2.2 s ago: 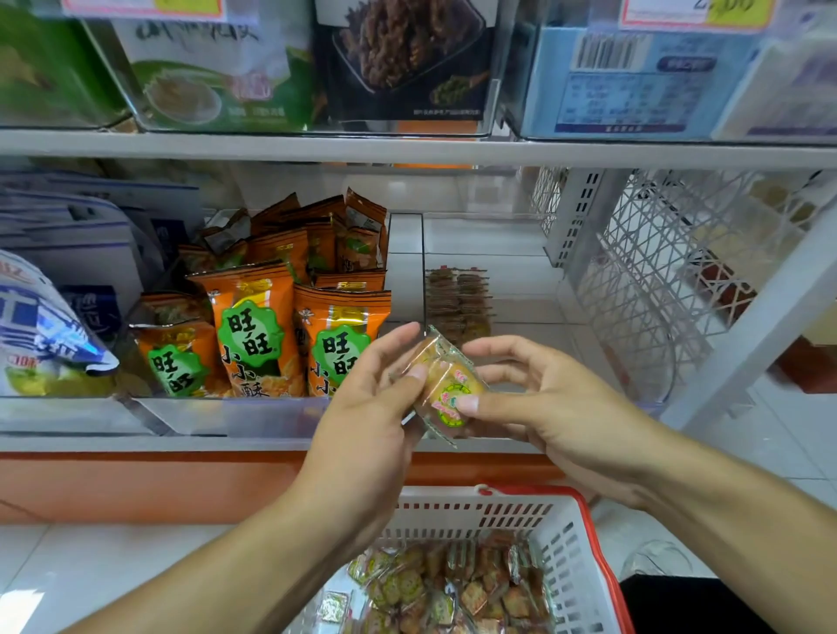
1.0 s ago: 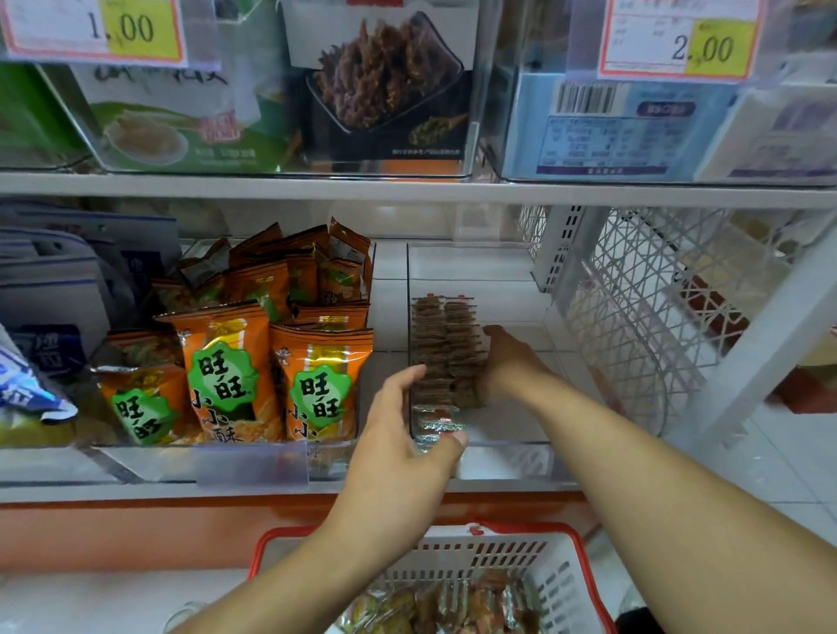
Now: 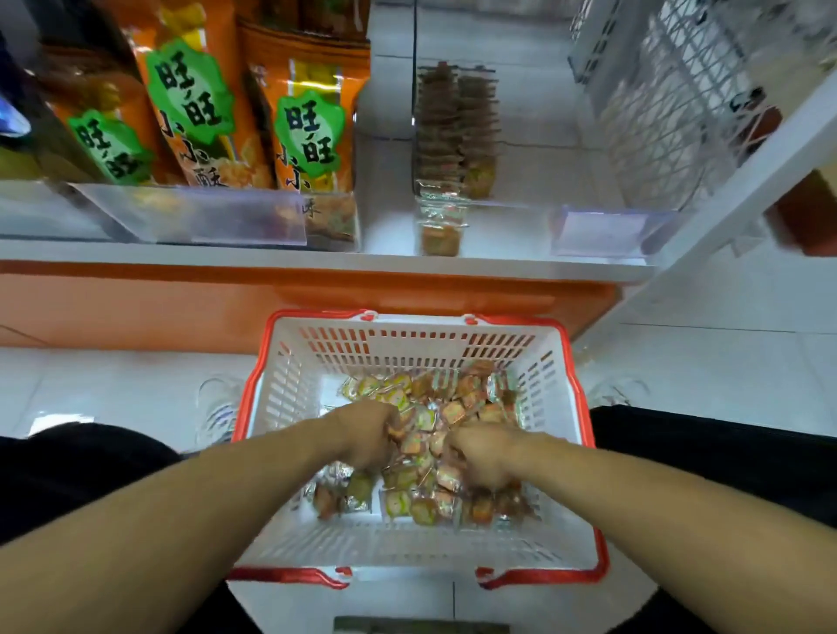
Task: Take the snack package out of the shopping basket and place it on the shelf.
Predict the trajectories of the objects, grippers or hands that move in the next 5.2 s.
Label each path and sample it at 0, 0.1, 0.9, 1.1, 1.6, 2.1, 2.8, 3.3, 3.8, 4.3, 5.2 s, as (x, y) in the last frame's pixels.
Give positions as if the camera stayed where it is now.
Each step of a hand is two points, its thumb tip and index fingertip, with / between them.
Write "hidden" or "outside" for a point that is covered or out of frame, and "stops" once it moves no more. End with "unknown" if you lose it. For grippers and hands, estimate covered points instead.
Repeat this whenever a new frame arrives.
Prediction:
bunch of clear-wrapped snack packets: hidden hidden (425, 495) (421, 495) (442, 402) (516, 95) (489, 67) (489, 152) (510, 182) (540, 178) (562, 92)
bunch of clear-wrapped snack packets: hidden hidden (410, 494) (407, 491) (395, 402) (428, 227) (407, 172) (401, 213) (451, 255) (463, 262) (423, 202)
left hand: (388, 451)/(394, 432) (383, 469)/(391, 454) (399, 499)/(415, 472) (402, 490)/(417, 472) (397, 396)/(413, 379) (415, 190)/(462, 198) (466, 173)/(434, 118) (412, 184)/(426, 159) (500, 190)/(511, 230) (519, 255)/(543, 262) (482, 177)/(477, 185)
right hand: (470, 477)/(458, 463) (460, 506)/(450, 472) (423, 529)/(422, 479) (431, 506)/(413, 484) (466, 407)/(432, 394) (501, 151)/(494, 54) (469, 97)/(455, 57) (477, 175)/(448, 142) (475, 233)/(444, 181) (492, 237)/(470, 144) (511, 113)/(533, 54)

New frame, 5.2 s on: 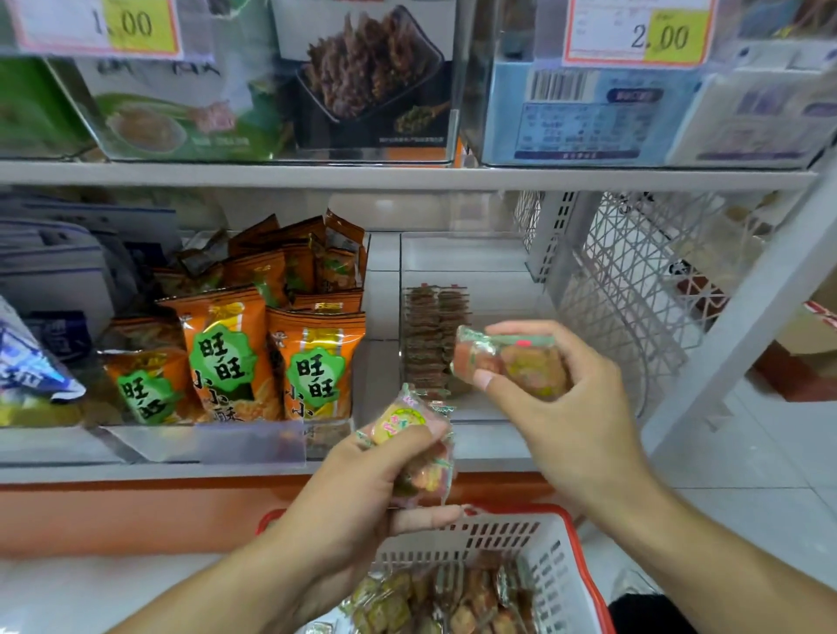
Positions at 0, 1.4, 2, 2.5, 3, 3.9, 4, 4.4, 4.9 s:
bunch of clear-wrapped snack packets: (513, 363) (472, 385) (458, 405) (460, 416) (423, 440) (504, 361) (492, 373) (473, 398) (467, 400)
bunch of clear-wrapped snack packets: (411, 447) (400, 423) (394, 419) (407, 454) (359, 399) (377, 389) (380, 394) (377, 405) (372, 407)
left hand: (458, 431)/(457, 424) (431, 414)/(434, 401) (436, 425)/(427, 407) (410, 394)/(419, 431) (385, 370)/(390, 377) (396, 383)/(386, 356) (399, 389)/(390, 362) (401, 397)/(390, 373) (397, 399)/(384, 374)
right hand: (476, 375)/(486, 340) (477, 395)/(448, 351) (462, 408)/(428, 405) (466, 411)/(432, 391) (419, 455)/(382, 446) (501, 392)/(497, 344) (488, 401)/(484, 362) (481, 404)/(485, 352) (489, 399)/(486, 315)

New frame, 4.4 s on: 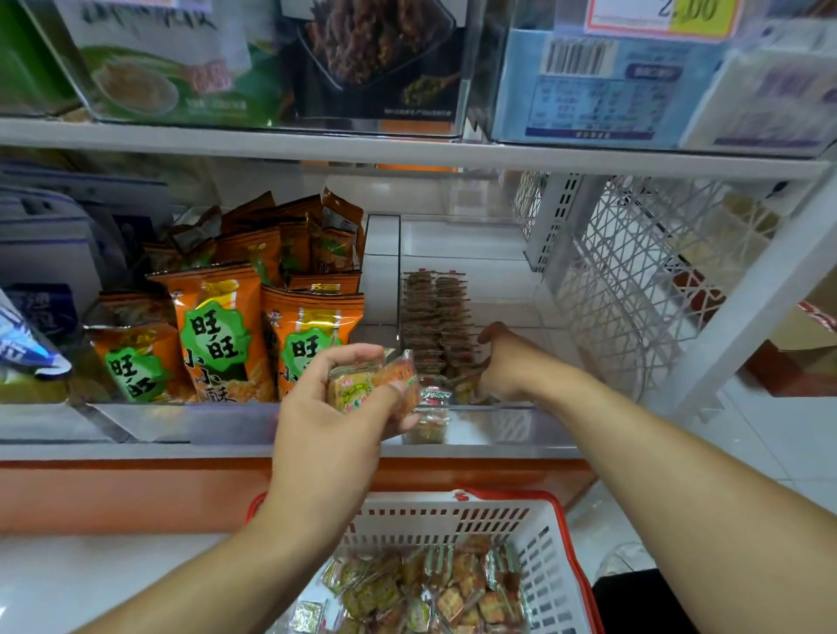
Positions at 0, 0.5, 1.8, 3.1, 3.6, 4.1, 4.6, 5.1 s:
bunch of clear-wrapped snack packets: (468, 384) (462, 387) (456, 371) stops
bunch of clear-wrapped snack packets: (374, 388) (369, 390) (400, 408) (431, 393) (429, 423) (407, 456) (524, 338) (468, 404)
left hand: (398, 380)/(388, 356) (394, 382)/(382, 357) (389, 406)/(426, 360) (378, 369)/(393, 366) (384, 379)/(415, 387) (374, 350)/(430, 398) (392, 369)/(394, 367) (436, 397)/(397, 343)
right hand: (477, 391)/(482, 339) (484, 386)/(484, 302) (445, 438)/(409, 411) (416, 433)/(393, 379) (416, 476)/(393, 384) (407, 496)/(362, 411) (501, 365)/(507, 321) (473, 406)/(459, 377)

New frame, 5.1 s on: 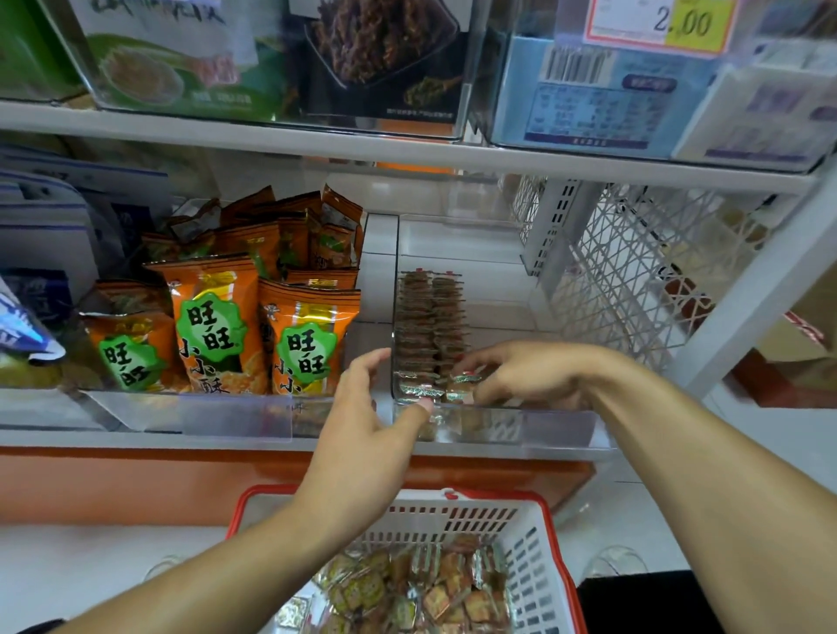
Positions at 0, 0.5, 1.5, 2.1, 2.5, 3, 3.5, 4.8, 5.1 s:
bunch of yellow-label snack packets: hidden hidden hidden hidden hidden hidden (379, 631) (417, 562) (443, 388)
bunch of yellow-label snack packets: hidden hidden hidden hidden hidden hidden (341, 584) (359, 613) (409, 494)
left hand: (429, 394)/(392, 340) (428, 416)/(396, 346) (427, 417)/(389, 342) (410, 548)/(409, 522) outside/(342, 618) (372, 593)/(346, 570) (355, 590)/(339, 587) (386, 600)/(390, 627) (433, 466)/(463, 454)
right hand: (465, 405)/(452, 376) (456, 392)/(481, 344) (483, 379)/(469, 386) (431, 440)/(411, 449) outside/(439, 616) outside/(383, 586) outside/(365, 596) (402, 552)/(401, 536) (436, 381)/(437, 361)

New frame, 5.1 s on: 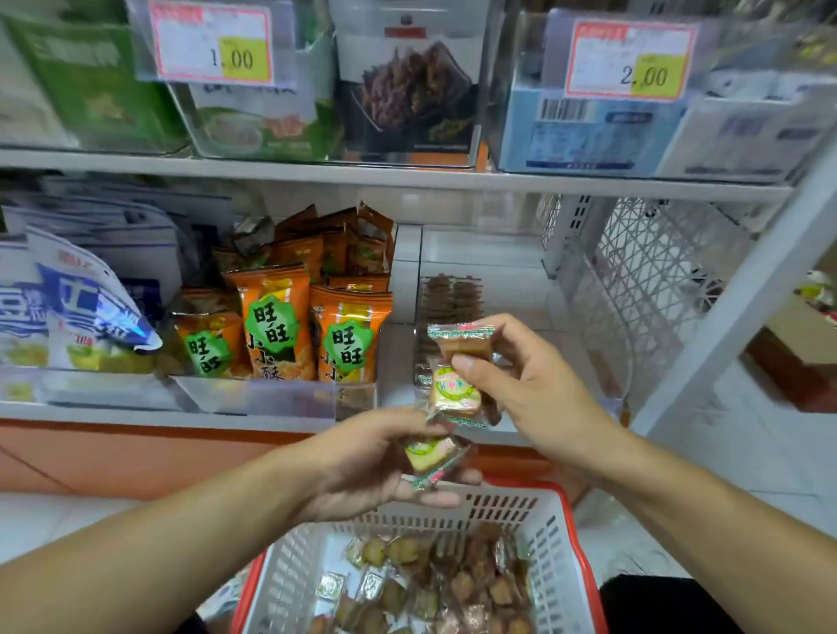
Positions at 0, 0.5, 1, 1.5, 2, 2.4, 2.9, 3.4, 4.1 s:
bunch of yellow-label snack packets: (460, 371) (464, 368) (496, 326) (477, 397) (486, 397) (480, 397) (495, 406) (484, 375) (492, 377)
bunch of yellow-label snack packets: (433, 457) (412, 415) (434, 402) (419, 405) (423, 391) (417, 390) (415, 371) (410, 367) (428, 397)
left hand: (453, 435)/(478, 427) (436, 393)/(471, 397) (452, 395)/(467, 389) (450, 379)/(459, 376) (454, 384)/(455, 372) (446, 370)/(451, 367) (430, 356)/(422, 363) (428, 364)/(429, 358) (450, 398)/(447, 376)
right hand: (455, 365)/(455, 349) (463, 358)/(467, 341) (483, 330)/(476, 319) (474, 401)/(454, 366) (484, 411)/(465, 353) (478, 417)/(466, 349) (496, 435)/(486, 387) (482, 376)/(456, 360) (483, 378)/(470, 366)

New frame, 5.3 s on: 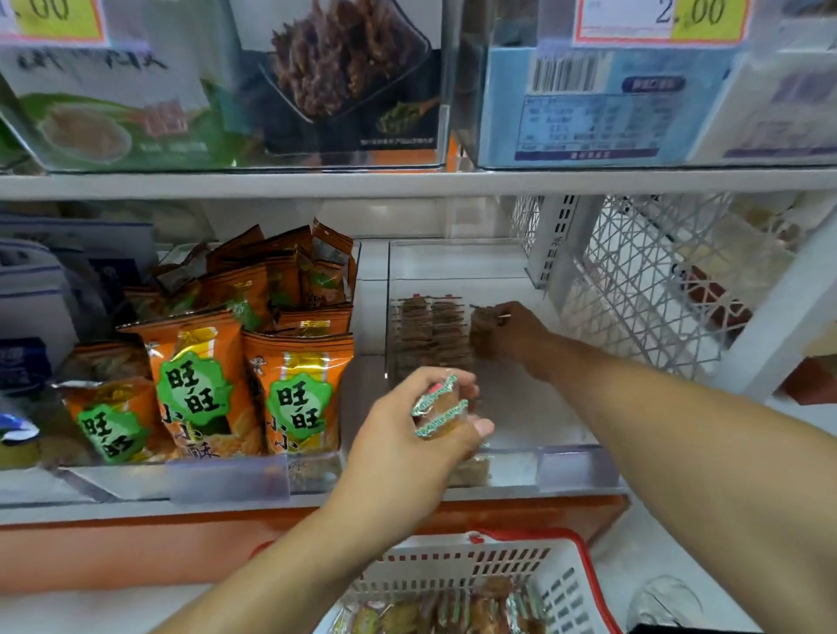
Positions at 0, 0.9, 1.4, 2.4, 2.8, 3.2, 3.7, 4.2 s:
bunch of yellow-label snack packets: (487, 331) (478, 321) stops
bunch of yellow-label snack packets: (441, 409) (439, 420) (430, 440) (460, 475) (525, 365) (499, 378) (487, 336) (487, 340)
left hand: (488, 419)/(480, 387) (486, 390)/(472, 390) (381, 355)/(470, 393) (453, 416)/(460, 406) (497, 451)/(491, 384) (505, 483)/(499, 401) (512, 494)/(509, 406) (513, 502)/(515, 417)
right hand: (476, 343)/(482, 322) (486, 326)/(498, 300) (434, 478)/(429, 400) (458, 499)/(440, 428) (512, 386)/(516, 342) (500, 395)/(491, 376) (491, 343)/(482, 319) (495, 350)/(501, 346)

